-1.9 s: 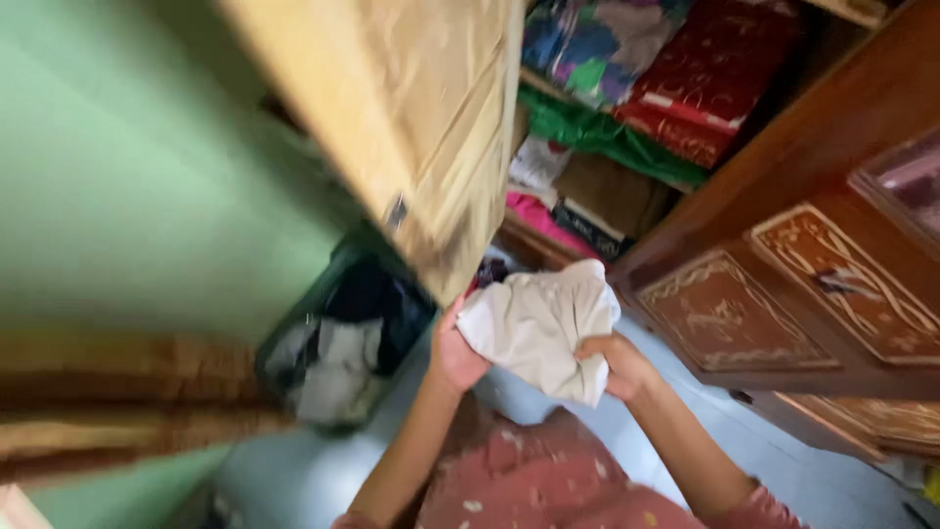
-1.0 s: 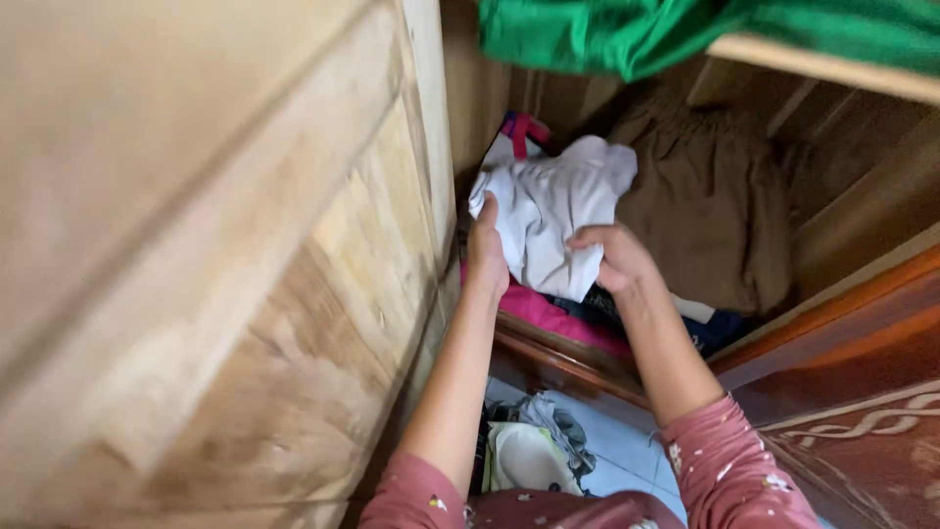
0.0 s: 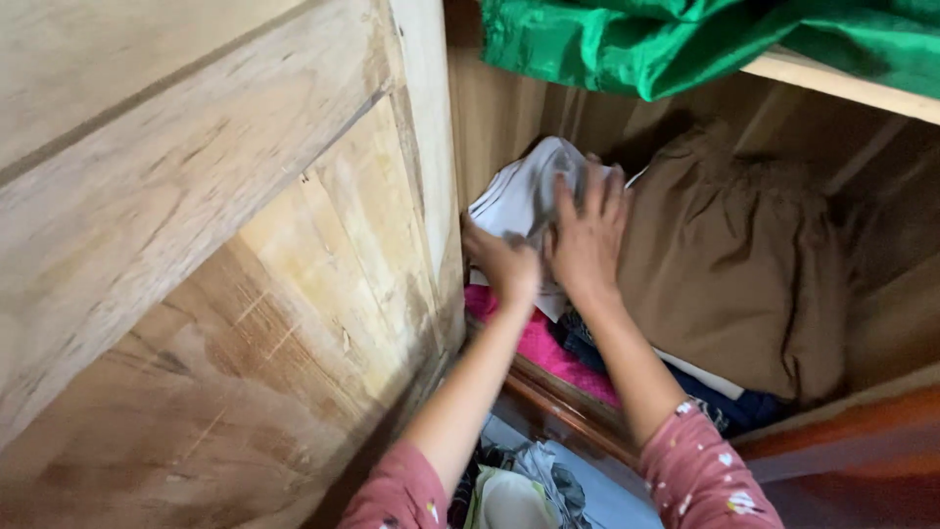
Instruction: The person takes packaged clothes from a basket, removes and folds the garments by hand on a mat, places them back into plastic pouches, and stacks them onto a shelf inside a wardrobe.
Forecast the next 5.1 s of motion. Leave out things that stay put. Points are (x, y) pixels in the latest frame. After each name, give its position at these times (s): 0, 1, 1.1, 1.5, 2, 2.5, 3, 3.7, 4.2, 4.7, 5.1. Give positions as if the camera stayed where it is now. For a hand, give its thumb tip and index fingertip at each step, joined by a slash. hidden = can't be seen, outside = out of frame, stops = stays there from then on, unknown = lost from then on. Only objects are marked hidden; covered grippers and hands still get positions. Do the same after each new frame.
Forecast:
folded off-white garment: (526, 198) (482, 428) (533, 479) hidden hidden hidden hidden hidden hidden hidden hidden
light wooden wardrobe door: (220, 250) (366, 432) (426, 453) (538, 471) stops
left hand: (522, 228)/(472, 209) outside outside outside outside outside outside outside outside outside outside
right hand: (555, 232)/(567, 179) (585, 250)/(568, 237) unknown

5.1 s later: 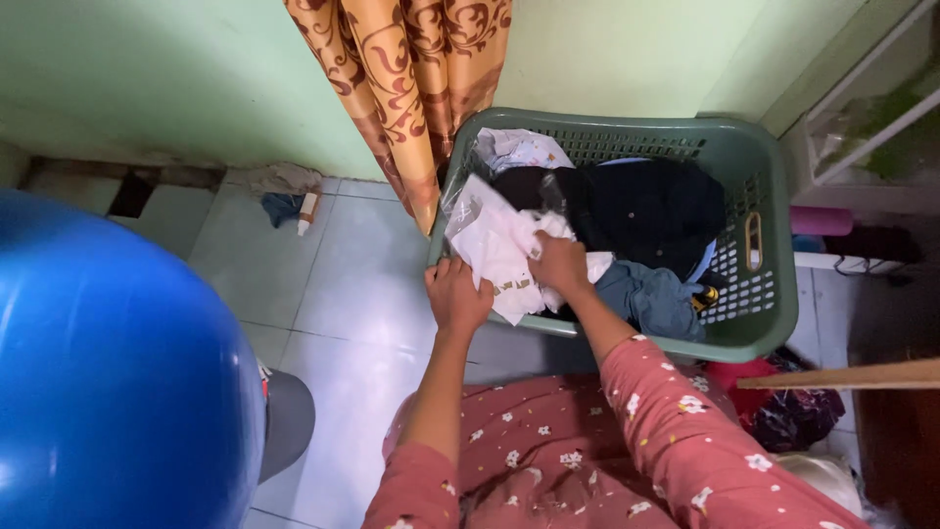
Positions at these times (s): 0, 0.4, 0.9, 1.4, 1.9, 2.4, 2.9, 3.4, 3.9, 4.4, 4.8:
plastic pouch with pink garment: (492, 235) (624, 131) (478, 216) (505, 211) (493, 211) (504, 228) (493, 322) outside outside outside outside
plastic pouch with cream garment: (514, 294) (610, 236) (509, 294) (510, 286) (505, 283) (510, 300) (531, 407) outside hidden hidden outside
clear miobelle pouch for white garment: (558, 242) (448, 226) (447, 224) (460, 237) (458, 239) (460, 249) hidden hidden hidden outside outside
plastic pouch with blue patterned garment: (521, 148) (521, 148) (521, 148) (493, 148) (524, 141) (637, 267) (627, 339) (601, 487) outside outside outside
left hand: (485, 280)/(471, 269) (447, 250)/(444, 235) (483, 276)/(457, 260) (487, 296)/(461, 265) (484, 293)/(458, 264) (484, 304)/(461, 277) (497, 357)/(478, 337) outside/(383, 508) outside outside outside
right hand: (529, 261)/(537, 233) (619, 192)/(631, 173) (501, 265)/(480, 239) (511, 173)/(532, 141) (537, 167)/(543, 156) (639, 315)/(647, 303) (630, 353)/(639, 347) (586, 496)/(585, 481) outside/(296, 508) outside outside

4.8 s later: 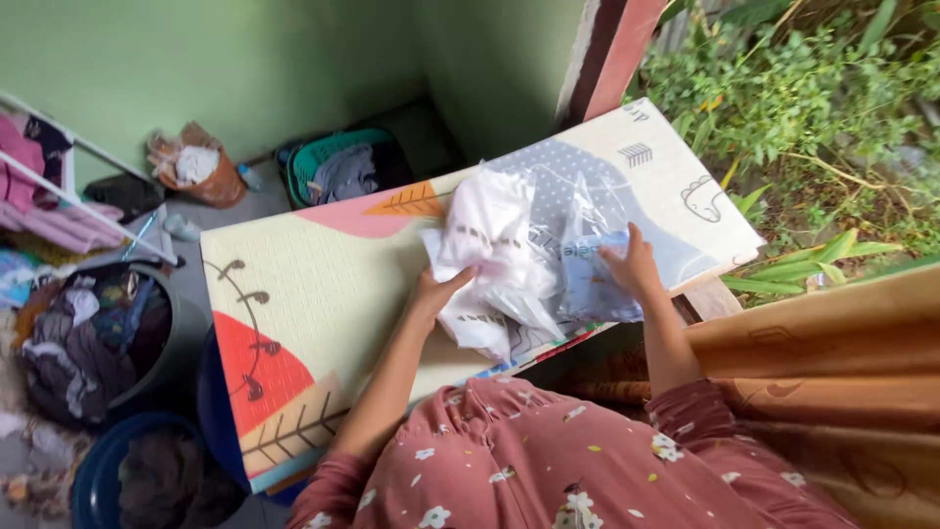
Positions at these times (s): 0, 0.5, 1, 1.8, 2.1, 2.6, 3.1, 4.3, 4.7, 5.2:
plastic pouch with pink garment: (488, 220) (376, 264) stops
plastic pouch with cream garment: (517, 291) (465, 318) stops
clear miobelle pouch for white garment: (467, 312) (410, 319) (366, 313) (348, 327) (339, 328) (326, 324) (327, 326) (328, 327) (313, 314) (311, 310)
plastic pouch with blue patterned garment: (599, 264) (391, 362) stops
small white garment with tag: hidden (408, 312) (335, 320) (315, 334) (306, 337) (296, 334) (298, 339) (302, 340) (297, 326) (294, 326)
left hand: (473, 279)/(460, 265) (403, 324)/(389, 293) (301, 356)/(325, 308) (292, 350)/(278, 340) (273, 362)/(256, 354) (259, 375)/(239, 342) (264, 377)/(245, 340) (265, 375)/(249, 337) (253, 373)/(237, 333) (254, 376)/(237, 336)
right hand: (606, 247)/(635, 227) (535, 269)/(557, 222) (432, 329)/(412, 322) (417, 312)/(401, 315) (398, 317)/(389, 303) (392, 310)/(392, 293) (394, 315)/(396, 300) (402, 318)/(404, 303) (420, 302)/(419, 289) (435, 298)/(437, 298)

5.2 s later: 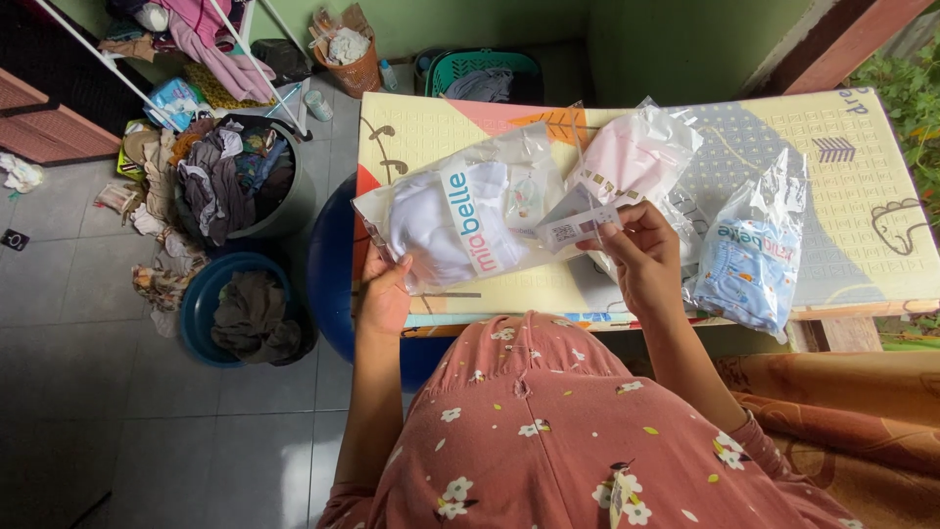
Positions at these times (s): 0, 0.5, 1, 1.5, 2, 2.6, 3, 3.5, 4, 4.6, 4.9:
clear miobelle pouch for white garment: (463, 213) (492, 248) (480, 267) (443, 277) (387, 260) (353, 213) (371, 212) stops
small white garment with tag: (449, 223) (485, 251) (487, 265) (511, 275) (594, 235) (503, 225) (492, 242) (488, 245) (498, 241) (516, 246) (511, 250)
left hand: (409, 260)/(397, 220) (426, 265)/(420, 237) (434, 276)/(436, 248) (404, 267)/(407, 250) (360, 265)/(353, 256) (414, 257)/(399, 233) (463, 268)/(446, 268) (451, 273)/(440, 239) (506, 278)/(486, 216) (508, 242)/(497, 213) (485, 260)/(475, 238)
right hand: (609, 226)/(612, 226) (592, 225)/(569, 223) (555, 266)/(520, 231) (540, 281)/(531, 249) (623, 245)/(625, 216) (511, 263)/(508, 214) (502, 321)/(485, 303) (540, 249)/(530, 221) (549, 183)/(554, 182) (564, 191)/(563, 162) (582, 208)/(571, 181)

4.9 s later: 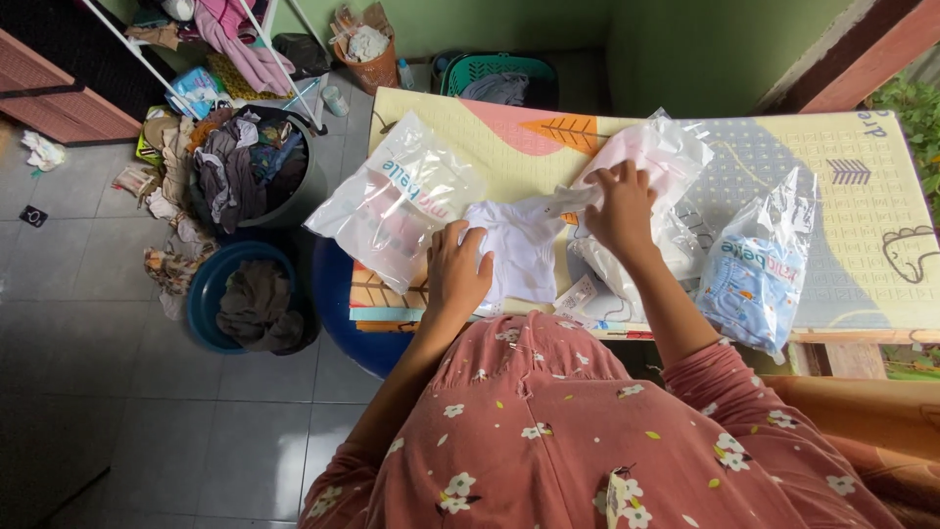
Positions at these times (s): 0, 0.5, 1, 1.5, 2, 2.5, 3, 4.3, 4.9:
clear miobelle pouch for white garment: (397, 198) (397, 198) (397, 198) (397, 198) (397, 198) (397, 198) (402, 209) (441, 232) (435, 205)
small white garment with tag: (517, 247) (503, 249) (515, 256) (523, 255) (531, 256) (548, 204) (592, 199) (638, 249) (633, 242)
left hand: (491, 255)/(483, 232) (550, 259)/(554, 240) (478, 270)/(490, 244) (502, 259)/(472, 225) (507, 257)/(510, 227) (536, 219)/(509, 178) (450, 195)/(428, 168) (543, 224)/(516, 205) (517, 217)/(512, 217)
right hand: (592, 211)/(583, 183) (578, 228)/(567, 211) (558, 276)/(559, 263) (529, 270)/(558, 229) (564, 247)/(542, 246) (548, 223)/(570, 192) (595, 202)/(594, 184) (648, 250)/(629, 248) (640, 246)/(633, 214)

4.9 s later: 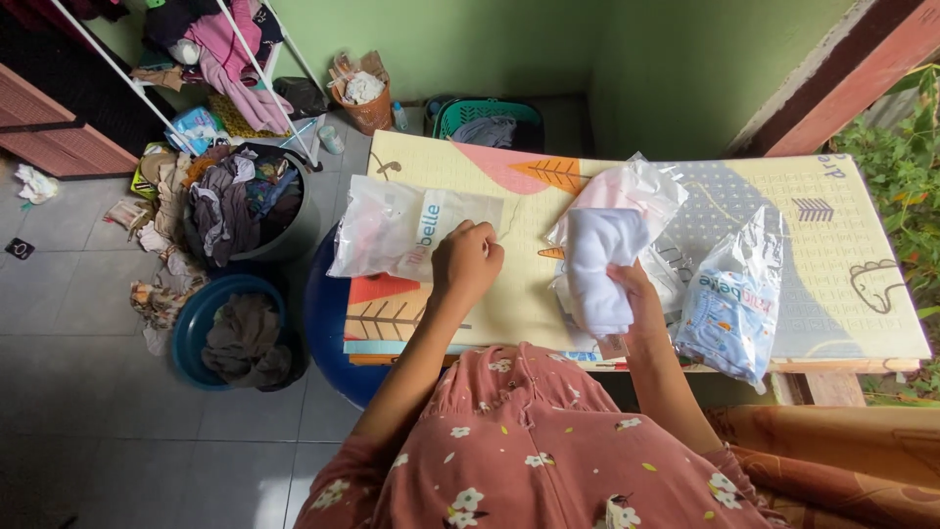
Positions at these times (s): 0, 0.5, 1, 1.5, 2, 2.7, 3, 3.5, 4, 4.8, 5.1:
clear miobelle pouch for white garment: (416, 231) (424, 160) (508, 138) (494, 160) (504, 182) (472, 173) (484, 205) (474, 218) (476, 226) (474, 251) (440, 244)
small white garment with tag: (604, 267) (531, 267) (534, 235) (522, 223) (506, 249) (492, 238) (506, 239) (492, 238) (484, 220) (463, 217) (425, 223)
left hand: (494, 245)/(490, 245) (505, 265)/(511, 252) (526, 298)/(525, 290) (517, 268)/(521, 234) (474, 247)/(493, 240) (460, 241)/(482, 227) (473, 251)/(494, 245) (478, 264)/(481, 258) (494, 277)/(496, 278) (435, 257)/(476, 233) (396, 251)/(429, 223)
right hand: (611, 271)/(603, 241) (523, 286)/(524, 261) (537, 276)/(575, 223) (521, 253)/(543, 221) (508, 282)/(538, 237) (502, 292)/(499, 258) (514, 279)/(512, 248) (482, 281)/(495, 240) (488, 259)/(483, 223) (452, 281)/(450, 245) (484, 331)/(462, 302)

